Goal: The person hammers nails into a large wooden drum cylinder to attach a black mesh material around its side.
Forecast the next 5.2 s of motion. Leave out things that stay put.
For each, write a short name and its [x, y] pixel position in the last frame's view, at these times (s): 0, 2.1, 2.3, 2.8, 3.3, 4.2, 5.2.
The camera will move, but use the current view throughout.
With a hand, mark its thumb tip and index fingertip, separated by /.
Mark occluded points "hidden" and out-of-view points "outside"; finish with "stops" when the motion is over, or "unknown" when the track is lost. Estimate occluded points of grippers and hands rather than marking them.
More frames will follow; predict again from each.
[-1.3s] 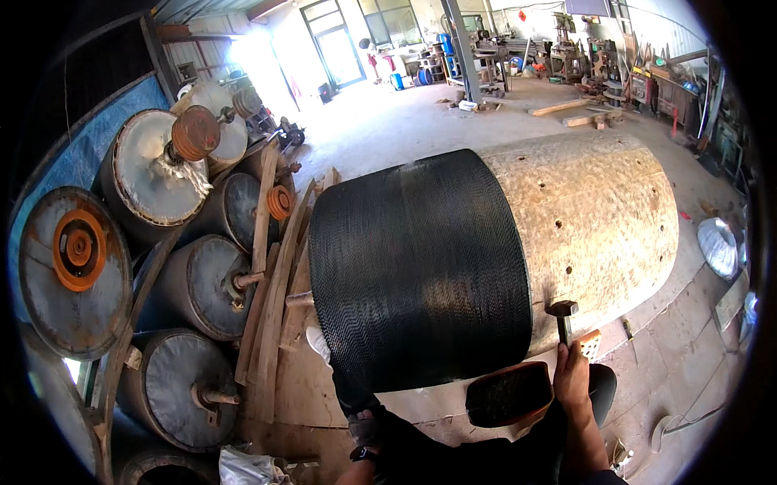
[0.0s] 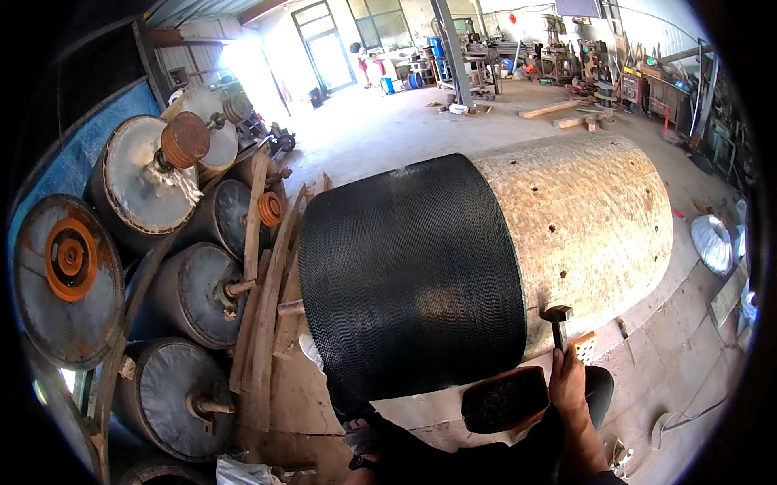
hammer: [559, 327] [562, 330] [562, 330] [557, 328] [559, 329] [578, 351] [565, 330]
left hand: [370, 425]/[362, 422] [382, 424]/[378, 420] [380, 424]/[378, 419] [376, 425]/[379, 420] [375, 419]/[372, 416] [362, 412]/[362, 404] [459, 261]/[469, 247]
right hand: [558, 353]/[562, 357] [561, 354]/[565, 358] [561, 354]/[565, 357] [559, 354]/[564, 360] [559, 353]/[564, 360] [572, 375]/[572, 382] [556, 348]/[558, 344]

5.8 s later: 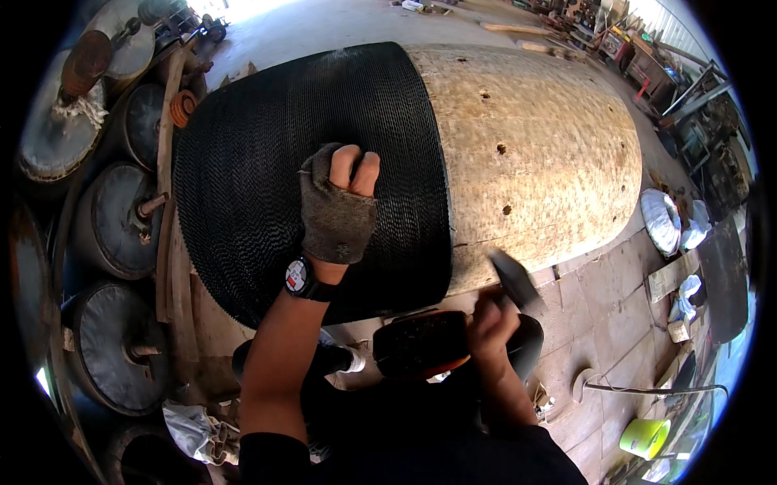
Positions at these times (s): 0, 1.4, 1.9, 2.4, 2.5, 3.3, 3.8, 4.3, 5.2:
hammer: [510, 289] [528, 307] [484, 259] [509, 294] [491, 268] [486, 298] [480, 299] [496, 301] [476, 290]
large wooden drum partly wrapped in black mesh: [413, 177] [412, 178] [409, 179] [418, 187] [419, 188] [425, 200] [427, 199] [427, 197] [416, 204]
left hand: [358, 171]/[372, 154] [356, 177]/[369, 156] [356, 175]/[368, 155] [350, 170]/[361, 147] [349, 167]/[358, 142] [442, 282]/[459, 260] [449, 279]/[458, 246] [448, 308]/[449, 273] [442, 358]/[438, 349]
right hand: [483, 292]/[483, 290] [489, 300]/[488, 296] [480, 289]/[482, 288] [485, 297]/[491, 285] [483, 292]/[492, 292] [480, 323]/[485, 321] [477, 322]/[481, 319] [487, 327]/[488, 323] [477, 320]/[478, 322]

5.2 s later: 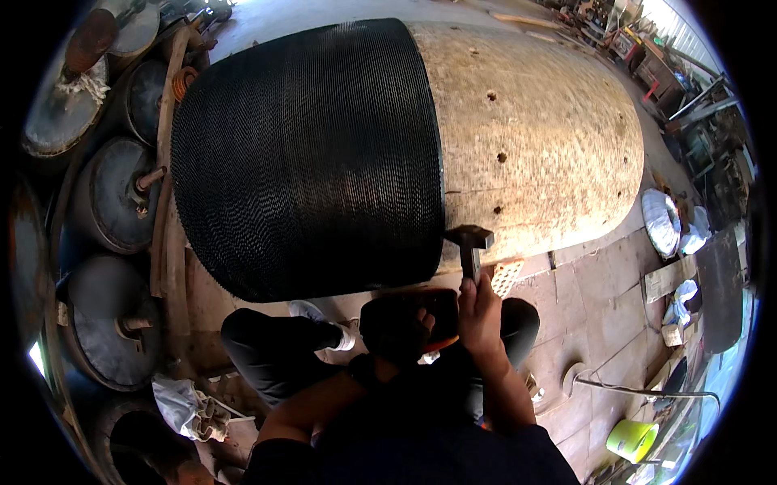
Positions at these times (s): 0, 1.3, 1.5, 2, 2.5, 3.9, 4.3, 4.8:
hammer: [470, 253] [514, 290] [473, 261] [508, 291] [475, 264] [476, 286] [483, 290] [483, 291]
large wooden drum partly wrapped in black mesh: [410, 158] [408, 154] [407, 154] [409, 153] [419, 168] [427, 194] [429, 195] [421, 195]
left hand: [430, 329]/[426, 319] [393, 210]/[407, 194] [389, 207]/[404, 191] [385, 197]/[405, 179] [373, 185]/[392, 165] [445, 265]/[449, 231] [442, 302]/[434, 268] [428, 350]/[425, 338]
right hand: [470, 286]/[471, 289] [483, 297]/[479, 293] [472, 292]/[472, 289] [476, 294]/[480, 280] [464, 286]/[476, 281] [465, 310]/[476, 302] [476, 309]/[474, 304] [475, 316]/[472, 311]

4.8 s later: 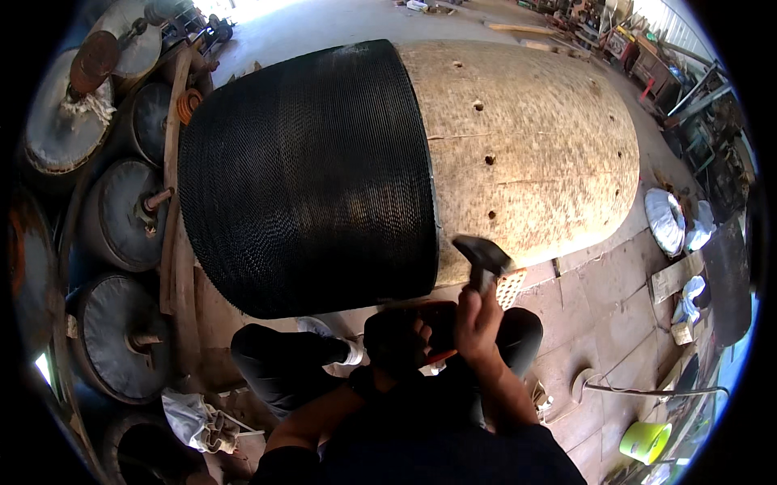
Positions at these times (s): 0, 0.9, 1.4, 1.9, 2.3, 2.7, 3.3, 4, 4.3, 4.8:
hammer: [482, 267] [472, 254] [476, 264] [491, 270] [469, 260] [471, 285] [469, 281] [466, 272] [462, 278] [478, 272]
large wooden drum partly wrapped in black mesh: [412, 171] [412, 171] [408, 168] [407, 168] [410, 181] [418, 192] stops
left hand: [428, 342]/[424, 330] [425, 325]/[424, 311] [371, 214]/[385, 194] [367, 204]/[382, 181] [363, 198]/[373, 174] [420, 257]/[428, 234] [440, 262]/[439, 225] [434, 348]/[433, 328] [436, 355]/[433, 348] [438, 361]/[441, 349]
right hand: [474, 294]/[471, 290] [472, 284]/[474, 288] [469, 291]/[472, 291] [469, 285]/[473, 284] [464, 287]/[473, 283] [464, 311]/[471, 312] [462, 307]/[470, 302] [466, 305]/[468, 297] [461, 304]/[466, 303] [480, 304]/[481, 308]

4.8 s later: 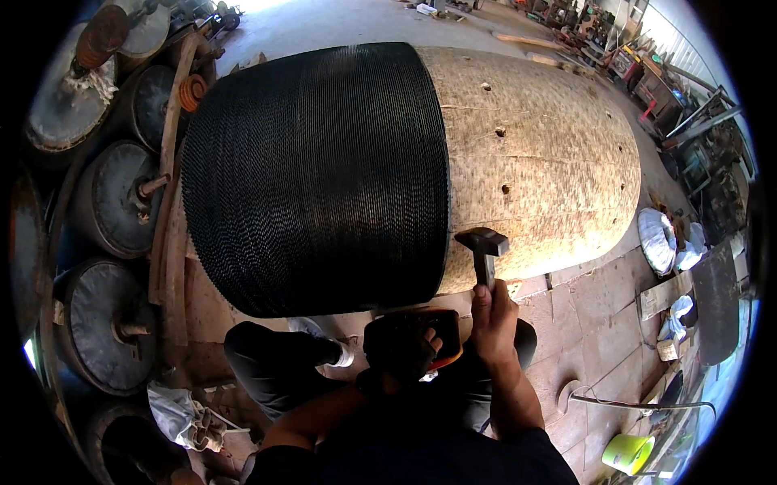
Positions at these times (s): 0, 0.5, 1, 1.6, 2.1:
hammer: [483, 256] [481, 252] [502, 274] [486, 261] [516, 289]
left hand: [434, 354]/[436, 341] [432, 316]/[435, 296] [388, 215]/[401, 195] [395, 214]/[404, 199] [397, 217]/[412, 198]
right hand: [485, 290]/[485, 294] [484, 286]/[485, 293] [493, 300]/[482, 306] [476, 296]/[478, 295] [490, 309]/[483, 311]

